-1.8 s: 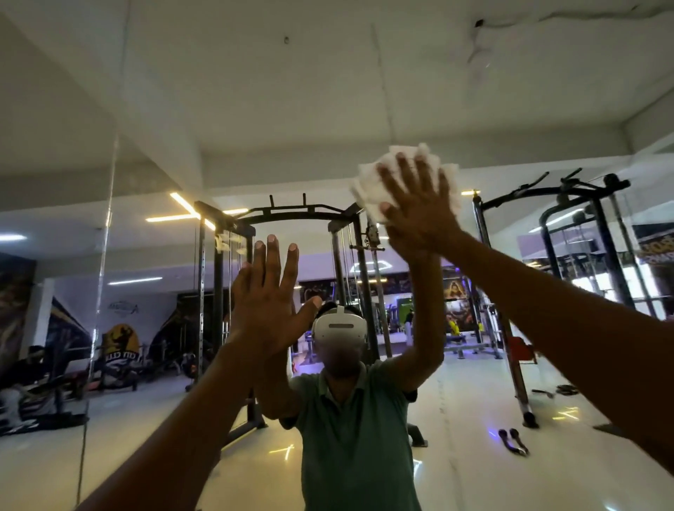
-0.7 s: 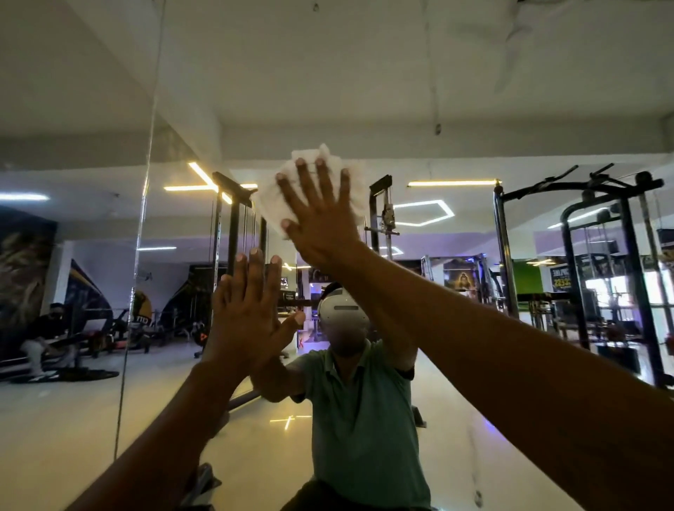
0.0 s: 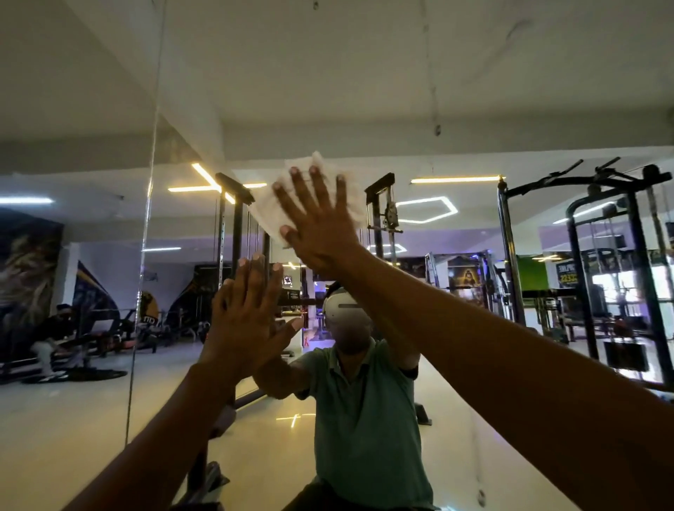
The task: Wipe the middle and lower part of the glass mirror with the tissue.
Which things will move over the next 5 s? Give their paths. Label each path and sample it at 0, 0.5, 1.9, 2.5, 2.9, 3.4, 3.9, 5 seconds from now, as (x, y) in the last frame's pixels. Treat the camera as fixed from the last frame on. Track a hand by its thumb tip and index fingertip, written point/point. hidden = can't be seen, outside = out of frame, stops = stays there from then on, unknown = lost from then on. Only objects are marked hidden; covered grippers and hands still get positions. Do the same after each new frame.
white tissue: (307, 200) (360, 210) (428, 242) (354, 243) (275, 210) (307, 227) (354, 238) (266, 198)
left hand: (299, 321)/(275, 266) (300, 319)/(276, 265) (296, 332)/(273, 272) (281, 337)/(260, 286) (274, 348)/(249, 291) stops
right hand: (281, 224)/(282, 181) (335, 230)/(337, 187) (408, 262)/(399, 219) (338, 270)/(324, 229) (255, 233)/(246, 193) (288, 247)/(272, 211) (336, 264)/(322, 227) (243, 218)/(237, 177)

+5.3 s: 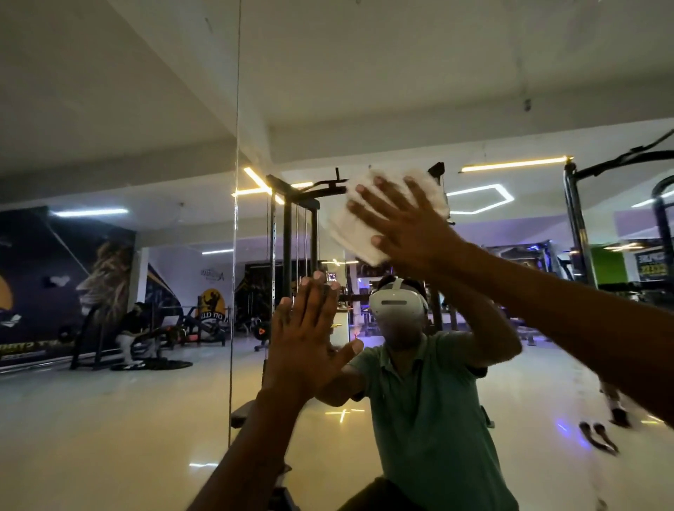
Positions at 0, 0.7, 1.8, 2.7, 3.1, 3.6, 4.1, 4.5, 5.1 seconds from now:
white tissue: (386, 213) (456, 224) (348, 282) (539, 396) (425, 428) (455, 486) outside outside outside
left hand: (359, 339)/(331, 285) (359, 341)/(330, 285) (347, 413)/(308, 344) (346, 434)/(304, 358) (366, 493)/(335, 408) outside/(335, 411) outside/(376, 456) outside/(370, 458) outside/(315, 478)
right hand: (371, 235)/(356, 199) (434, 247)/(424, 203) (333, 313)/(317, 273) (498, 417)/(512, 366) (394, 457)/(399, 402) (408, 501)/(432, 450) outside/(548, 494) outside outside

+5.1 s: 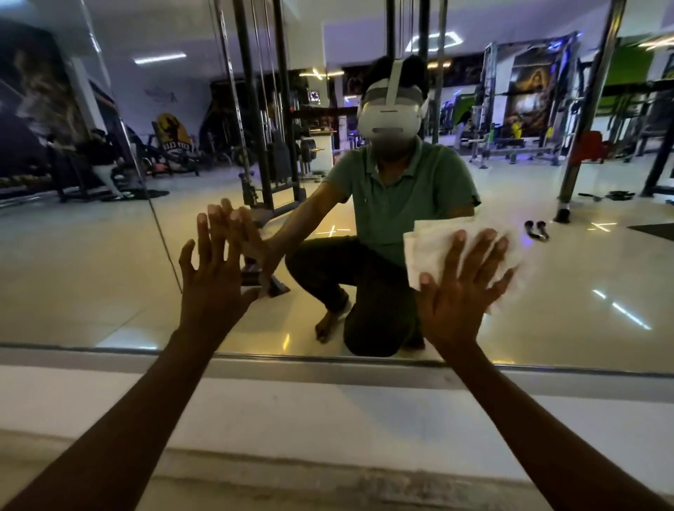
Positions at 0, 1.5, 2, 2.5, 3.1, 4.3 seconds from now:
white tissue: (461, 259) (238, 120) (263, 35) outside outside outside
left hand: (270, 288)/(232, 218) (133, 184)/(103, 133) (148, 117)/(98, 52) (149, 116)/(101, 55) (142, 117)/(98, 53) (138, 61)/outside
right hand: (429, 268)/(469, 234) (202, 132)/(229, 83) (233, 61)/outside outside outside outside

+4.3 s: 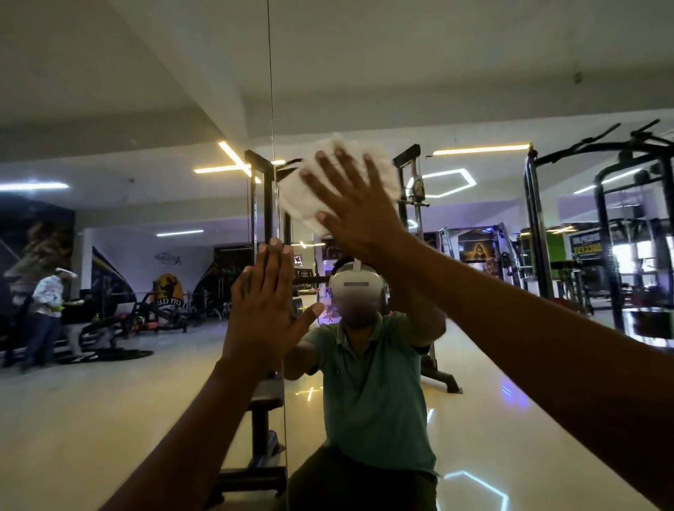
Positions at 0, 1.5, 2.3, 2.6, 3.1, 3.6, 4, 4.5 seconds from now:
white tissue: (339, 183) (312, 208) (163, 190) (223, 179) (136, 171) (131, 166) (210, 182) (167, 204)
left hand: (321, 303)/(285, 250) (306, 310)/(282, 260) (158, 323)/(136, 274) (136, 307)/(105, 257) (131, 310)/(106, 261) (130, 308)/(108, 261) (126, 310)/(107, 262) (125, 315)/(103, 264)
right hand: (317, 207)/(312, 166) (285, 236)/(291, 192) (139, 224)/(137, 181) (200, 206)/(208, 161) (119, 197)/(107, 160) (106, 192)/(100, 149) (188, 207)/(187, 165) (148, 232)/(140, 189)

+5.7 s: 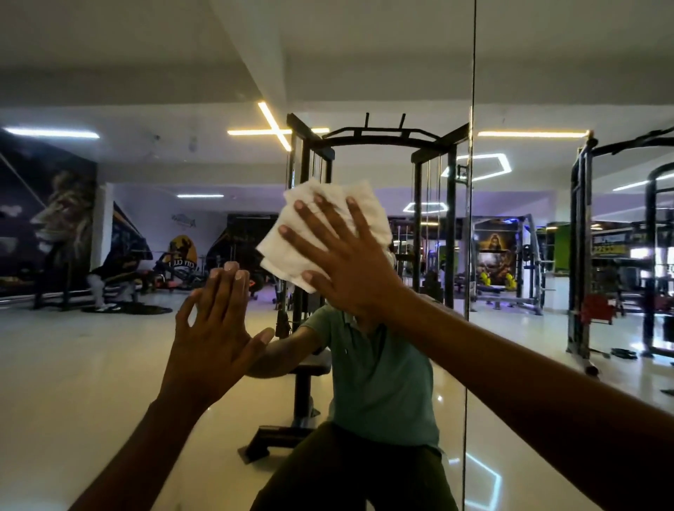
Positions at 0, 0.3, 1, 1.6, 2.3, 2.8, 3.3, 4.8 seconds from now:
white tissue: (324, 233) (356, 280) (325, 327) (265, 353) (100, 278) (126, 226) (247, 144) (38, 133)
left hand: (266, 331)/(237, 278) (270, 338)/(239, 282) (246, 380)/(215, 311) (133, 372)/(115, 317) (22, 323)/(1, 276) (31, 329)/(13, 282) (84, 214)/(60, 167) outside
right hand: (301, 265)/(293, 220) (312, 305)/(333, 256) (284, 354)/(302, 307) (216, 365)/(249, 325) (60, 309)/(76, 260) (90, 241)/(111, 199) (214, 143)/(246, 105) (3, 158)/(11, 111)

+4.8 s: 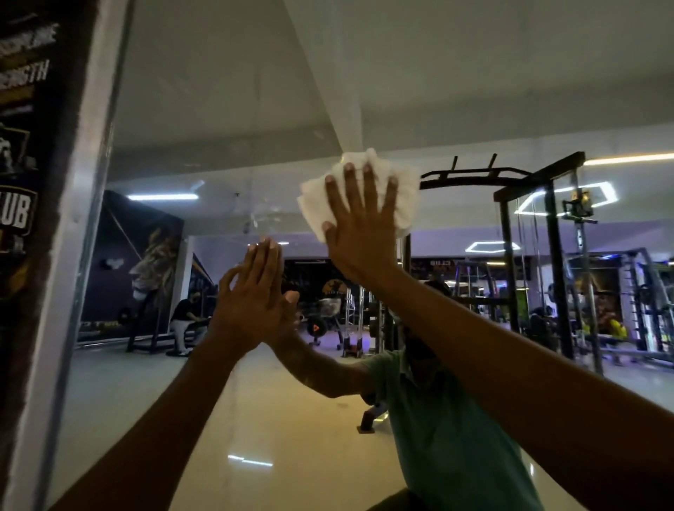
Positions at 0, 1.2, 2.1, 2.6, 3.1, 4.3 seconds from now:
white tissue: (359, 195) (441, 247) (248, 286) (347, 295) (358, 305) (266, 214)
left hand: (291, 290)/(273, 246) (277, 307)/(262, 262) (185, 282)/(180, 244) (183, 286)/(175, 246) (189, 287)/(179, 244) (189, 280)/(179, 240)
right hand: (326, 221)/(337, 176) (395, 263)/(420, 218) (216, 309)/(234, 268) (313, 291)/(352, 264) (325, 299)/(363, 269) (232, 231)/(253, 190)

